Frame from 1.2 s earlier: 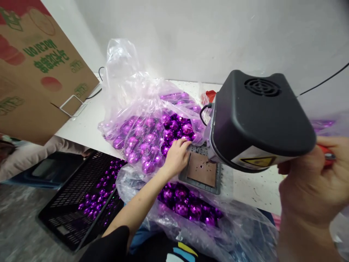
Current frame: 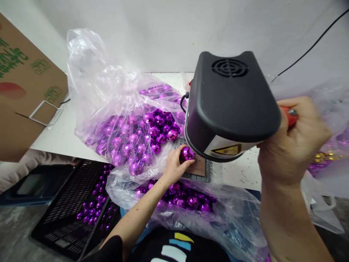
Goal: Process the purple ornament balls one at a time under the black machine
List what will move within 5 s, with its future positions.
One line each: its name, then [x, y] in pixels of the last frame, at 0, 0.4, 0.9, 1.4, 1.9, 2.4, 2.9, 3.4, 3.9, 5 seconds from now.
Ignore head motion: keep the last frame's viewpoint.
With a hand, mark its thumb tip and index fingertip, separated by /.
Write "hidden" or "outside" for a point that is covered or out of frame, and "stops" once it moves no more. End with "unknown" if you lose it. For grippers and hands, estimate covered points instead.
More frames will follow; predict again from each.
red press lever handle: [288, 116] [289, 117] [294, 124] [269, 177] [252, 186] [248, 186] [228, 173] [295, 124] stops
purple ornament ball: [188, 154] [193, 158] [193, 157] [193, 158] [193, 158] [193, 157] [193, 157] [189, 164] hidden hidden
purple ornament ball: hidden hidden hidden hidden hidden hidden hidden hidden [170, 135] [176, 157]
left hand: [192, 159]/[188, 148] [198, 164]/[195, 152] [197, 162]/[193, 150] [198, 163]/[194, 150] [199, 164]/[194, 150] [198, 163]/[194, 151] [197, 162]/[194, 151] [193, 173]/[191, 156] [174, 138]/[174, 130] [169, 148]/[182, 152]
right hand: [272, 107]/[257, 111] [271, 108]/[258, 109] [267, 116]/[260, 117] [241, 166]/[245, 165] [234, 175]/[233, 173] [228, 175]/[229, 173] [220, 167]/[219, 169] [270, 116]/[260, 119] [264, 115]/[261, 117] [272, 113]/[261, 116]

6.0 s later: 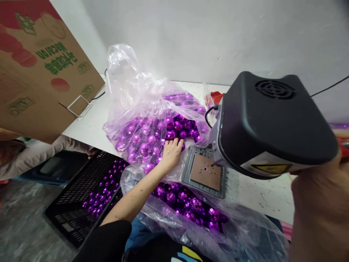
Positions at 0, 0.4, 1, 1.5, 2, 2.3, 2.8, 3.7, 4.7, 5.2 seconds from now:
red press lever handle: [344, 148] [341, 142] [338, 140] [338, 140] [339, 140] [339, 140] [339, 140] outside [290, 210] [277, 211]
purple ornament ball: [179, 145] [191, 167] [199, 165] [201, 165] [208, 169] [207, 169] [208, 169] [211, 169] [207, 170] [207, 170]
left hand: [179, 148]/[184, 141] [192, 164]/[193, 155] [203, 165]/[201, 159] [205, 169]/[205, 160] [212, 175]/[209, 161] [215, 179]/[211, 162] [212, 176]/[210, 161] [217, 175]/[214, 163] [215, 174]/[213, 165] [214, 175]/[212, 165]
right hand: [310, 134]/[299, 135] [308, 128]/[298, 132] [308, 126]/[296, 129] [315, 127]/[298, 131] [304, 128]/[298, 129] [301, 128]/[298, 129] [304, 129]/[296, 129] [316, 141]/[302, 143] [267, 194]/[266, 194] [256, 195]/[254, 193]

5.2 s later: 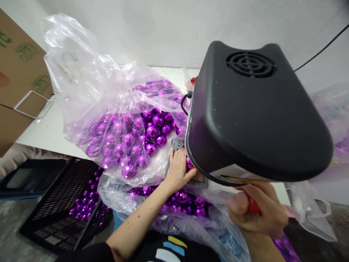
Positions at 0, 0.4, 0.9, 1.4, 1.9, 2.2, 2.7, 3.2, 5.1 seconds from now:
red press lever handle: [252, 205] [250, 202] [245, 197] [278, 197] [314, 139] [312, 137] [314, 129] [317, 128] hidden
purple ornament ball: [190, 163] [191, 161] [192, 161] [192, 161] [177, 190] hidden hidden hidden hidden
purple ornament ball: hidden hidden hidden hidden hidden [158, 142] [168, 150] [187, 161] [191, 161]
left hand: [197, 167]/[194, 158] [197, 167]/[194, 156] [196, 167]/[193, 154] [196, 166]/[193, 154] [182, 196]/[186, 173] [163, 149]/[169, 141] [168, 152]/[172, 140] [192, 166]/[188, 153] [197, 168]/[195, 155]
right hand: [233, 188]/[231, 187] [233, 187]/[231, 184] [229, 185]/[231, 180] [250, 180]/[248, 168] [284, 127]/[273, 125] [284, 124]/[273, 123] [290, 113]/[270, 116] [297, 112]/[273, 120] unknown

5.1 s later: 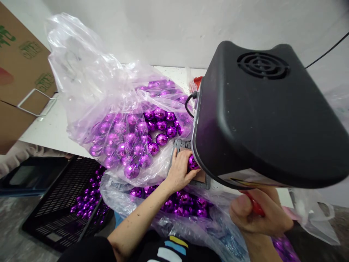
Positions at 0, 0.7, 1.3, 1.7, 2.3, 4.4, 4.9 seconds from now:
red press lever handle: hidden hidden [339, 149] [336, 132] [334, 131] hidden hidden
purple ornament ball: [161, 139] [161, 139] [159, 140] [176, 158] [187, 160] [194, 161] hidden
left hand: [199, 169]/[198, 156] [197, 168]/[195, 155] [170, 142]/[165, 137] [179, 160]/[181, 147] [191, 165]/[190, 154] [199, 167]/[197, 156] [200, 210]/[197, 176]

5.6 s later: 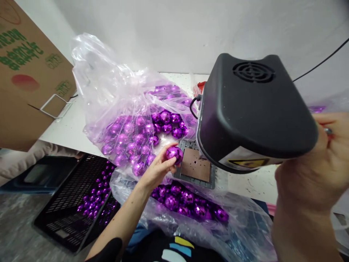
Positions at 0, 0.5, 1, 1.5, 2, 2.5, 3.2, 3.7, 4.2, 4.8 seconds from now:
red press lever handle: [326, 132] [320, 126] [318, 123] [320, 124] [322, 131] [269, 198] [252, 195] [302, 167] [305, 167] [313, 159]
purple ornament ball: [174, 155] [179, 160] [190, 158] [198, 162] [198, 161] [197, 162] [198, 161] [196, 164] hidden hidden
purple ornament ball: hidden hidden hidden hidden hidden hidden hidden hidden [163, 122] [173, 151]
left hand: [174, 154]/[176, 143] [176, 156]/[182, 153] [194, 162]/[191, 150] [200, 168]/[200, 155] [200, 167]/[199, 153] [202, 168]/[200, 156] [201, 167]/[200, 154] [200, 172]/[199, 158] [171, 130]/[173, 117] [168, 140]/[178, 146]
right hand: [303, 121]/[278, 120] [296, 112]/[277, 115] [296, 113]/[276, 115] [298, 113]/[276, 114] [295, 124]/[278, 123] [247, 184]/[248, 184] [233, 181]/[232, 180] [280, 168]/[270, 161] [273, 155]/[272, 150] [285, 147]/[276, 145]

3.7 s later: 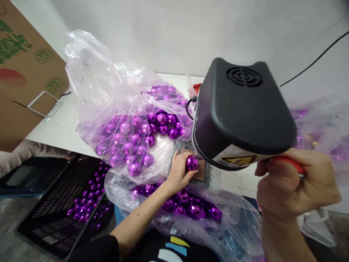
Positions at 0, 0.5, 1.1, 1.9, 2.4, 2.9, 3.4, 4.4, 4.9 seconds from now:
red press lever handle: [288, 166] [291, 165] [297, 158] [303, 126] [302, 127] [303, 127] [305, 131] [251, 195] [229, 182]
purple ornament ball: hidden [160, 122] [169, 151] [179, 159] [187, 156] [194, 161] stops
left hand: [196, 172]/[195, 158] [168, 130]/[170, 118] [165, 140]/[174, 147] [179, 157]/[180, 153] [191, 161]/[188, 150] [198, 169]/[197, 157] stops
right hand: [269, 167]/[261, 160] [263, 154]/[263, 150] [273, 147]/[265, 145] [284, 112]/[264, 120] [286, 113]/[265, 122] [288, 114]/[265, 121] [286, 121]/[267, 124] [233, 184]/[231, 181] [222, 178]/[221, 174]

